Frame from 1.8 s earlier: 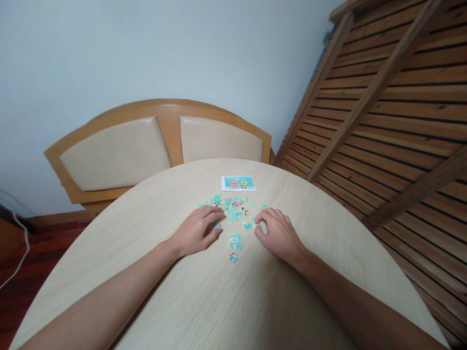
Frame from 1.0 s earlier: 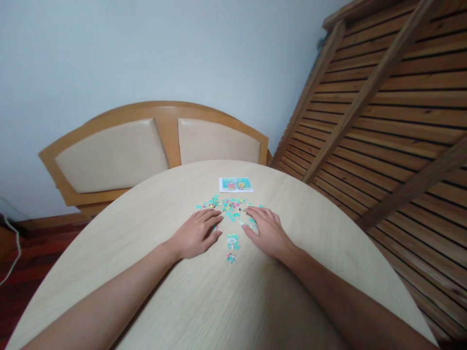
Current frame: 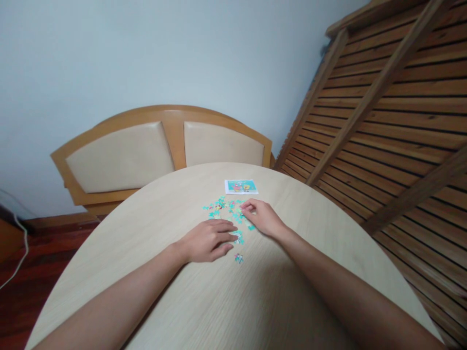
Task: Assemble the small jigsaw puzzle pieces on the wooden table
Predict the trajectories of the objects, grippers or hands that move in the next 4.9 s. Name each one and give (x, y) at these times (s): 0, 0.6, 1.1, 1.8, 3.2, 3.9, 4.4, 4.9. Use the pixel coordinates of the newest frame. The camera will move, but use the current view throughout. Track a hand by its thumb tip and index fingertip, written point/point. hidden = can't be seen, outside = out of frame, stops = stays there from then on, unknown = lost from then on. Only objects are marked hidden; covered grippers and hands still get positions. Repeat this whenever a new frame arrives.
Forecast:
turquoise and yellow puzzle piece: (242, 208) (240, 236) (238, 242) (245, 240) (241, 249) (239, 248) (241, 250) (247, 252)
left hand: (231, 248)/(240, 242) (239, 239)/(241, 237) (238, 235)/(238, 233) (234, 235)/(236, 232) (232, 242)/(241, 241) (234, 242)/(245, 238) (235, 247)/(243, 238) (238, 262)/(237, 256)
right hand: (243, 211)/(240, 210) (242, 235)/(242, 236) (240, 246)/(236, 237) (247, 241)/(245, 240) (243, 254)/(243, 247) (241, 253)/(243, 246) (244, 256)/(244, 248) (251, 256)/(249, 249)

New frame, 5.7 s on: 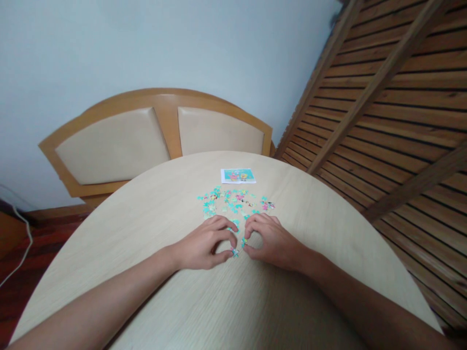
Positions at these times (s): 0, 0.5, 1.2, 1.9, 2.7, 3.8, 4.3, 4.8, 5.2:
turquoise and green puzzle piece: hidden hidden hidden hidden (220, 218) hidden (224, 229) (227, 231) (231, 235)
left hand: (233, 256)/(236, 250) (235, 252)/(233, 245) (236, 253)/(233, 245) (234, 242)/(234, 237) (224, 222)/(225, 213) (227, 231)/(233, 226) (228, 233)/(231, 223) (225, 232)/(231, 225) (226, 230)/(233, 227)
right hand: (248, 248)/(247, 240) (245, 251)/(244, 243) (243, 251)/(243, 243) (241, 246)/(238, 232) (240, 240)/(233, 220) (244, 233)/(235, 219) (244, 233)/(236, 221) (243, 233)/(237, 224) (243, 235)/(233, 228)

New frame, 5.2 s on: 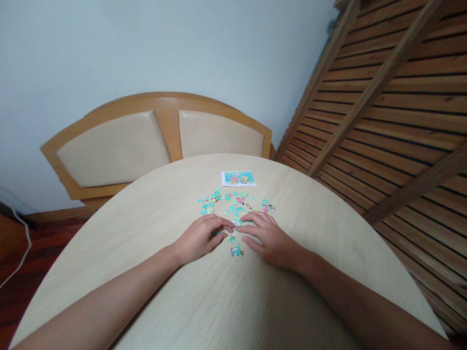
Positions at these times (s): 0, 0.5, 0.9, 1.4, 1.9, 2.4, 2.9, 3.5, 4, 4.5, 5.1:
pink and blue puzzle section: (236, 252) (236, 252) (236, 252) (236, 252) (236, 252) (236, 252) (236, 252) (236, 252) (236, 252) (236, 253) (235, 240)
turquoise and green puzzle piece: (231, 238) (240, 242) (242, 239) (242, 239) (244, 237) (243, 238) (243, 236) (243, 237) stops
left hand: (227, 233)/(233, 231) (227, 234)/(235, 228) (227, 235)/(236, 235) (227, 238)/(238, 234) (227, 240)/(241, 234) (228, 240)/(241, 232) (228, 241)/(241, 234) (230, 243)/(241, 233) (240, 260)/(240, 248) (237, 257)/(239, 253) (234, 244)/(234, 240)
right hand: (244, 238)/(234, 231) (245, 243)/(244, 244) (246, 240)/(243, 238) (247, 239)/(242, 236) (246, 240)/(245, 236) (246, 241)/(247, 236) (247, 239)/(246, 233) (245, 240)/(244, 241) (245, 240)/(243, 241) (245, 242)/(244, 242) (249, 242)/(242, 239)

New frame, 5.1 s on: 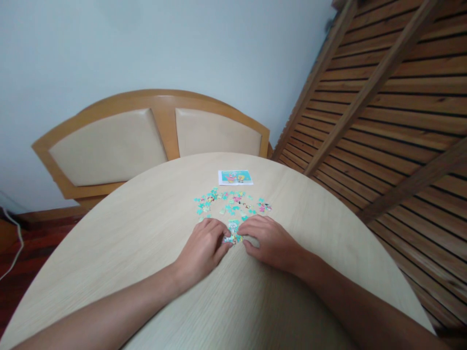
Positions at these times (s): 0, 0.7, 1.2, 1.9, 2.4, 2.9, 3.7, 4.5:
pink and blue puzzle section: (231, 239) (231, 239) (231, 239) (233, 242) (236, 246) (239, 253) stops
left hand: (230, 243)/(230, 239) (230, 242)/(231, 238) (232, 242)/(232, 237) (234, 245)/(234, 240) (236, 249)/(241, 248) (236, 252)/(243, 245) (232, 247)/(240, 233) (233, 249)/(240, 235)
right hand: (245, 241)/(238, 238) (244, 242)/(243, 238) (248, 239)/(246, 235) (240, 240)/(239, 242) (248, 239)/(245, 232) (249, 240)/(248, 234) (243, 239)/(240, 236) (244, 243)/(244, 240)

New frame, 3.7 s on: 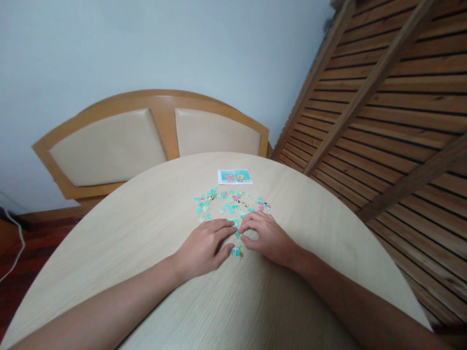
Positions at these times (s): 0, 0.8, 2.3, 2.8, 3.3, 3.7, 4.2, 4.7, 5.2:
pink and blue puzzle section: (236, 252) (237, 253) (235, 245) (235, 245) (235, 243) (236, 242) (235, 243) (235, 247) (235, 247)
left hand: (232, 245)/(239, 232) (233, 247)/(240, 234) (235, 248)/(241, 237) (235, 248)/(241, 237) (235, 247)/(241, 236) (234, 245)/(241, 236) (235, 246)/(241, 236) (237, 255)/(240, 240) (218, 218)/(221, 207)
right hand: (242, 237)/(239, 234) (243, 241)/(243, 239) (238, 251)/(240, 241) (240, 251)/(238, 240) (238, 252)/(239, 239) (237, 251)/(239, 239) (241, 249)/(241, 246) (242, 246)/(243, 249) (241, 245)/(242, 250)

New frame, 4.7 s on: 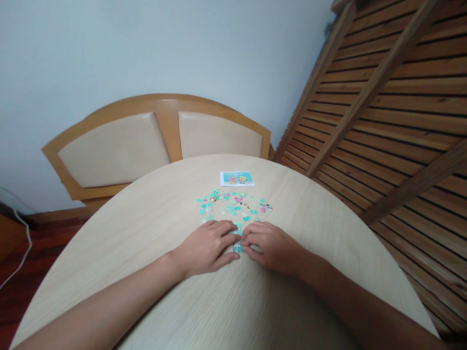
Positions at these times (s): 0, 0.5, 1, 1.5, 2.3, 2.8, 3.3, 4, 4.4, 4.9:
small turquoise puzzle piece: hidden hidden hidden hidden hidden hidden hidden (267, 206) (268, 205) (272, 215)
left hand: (239, 257)/(242, 241) (221, 220)/(223, 208) (216, 217)/(218, 210) (216, 215)/(216, 203) (217, 213)/(219, 204) (221, 219)/(226, 208) (219, 218)/(220, 202) (222, 223)/(225, 208) (232, 252)/(243, 240) (232, 248)/(243, 240)
right hand: (244, 248)/(245, 251) (243, 247)/(245, 251) (244, 247)/(245, 251) (244, 246)/(246, 252) (243, 247)/(245, 251) (243, 246)/(243, 248) (247, 234)/(245, 217) (269, 208)/(266, 206) (271, 209)/(266, 205) (276, 216)/(277, 222)

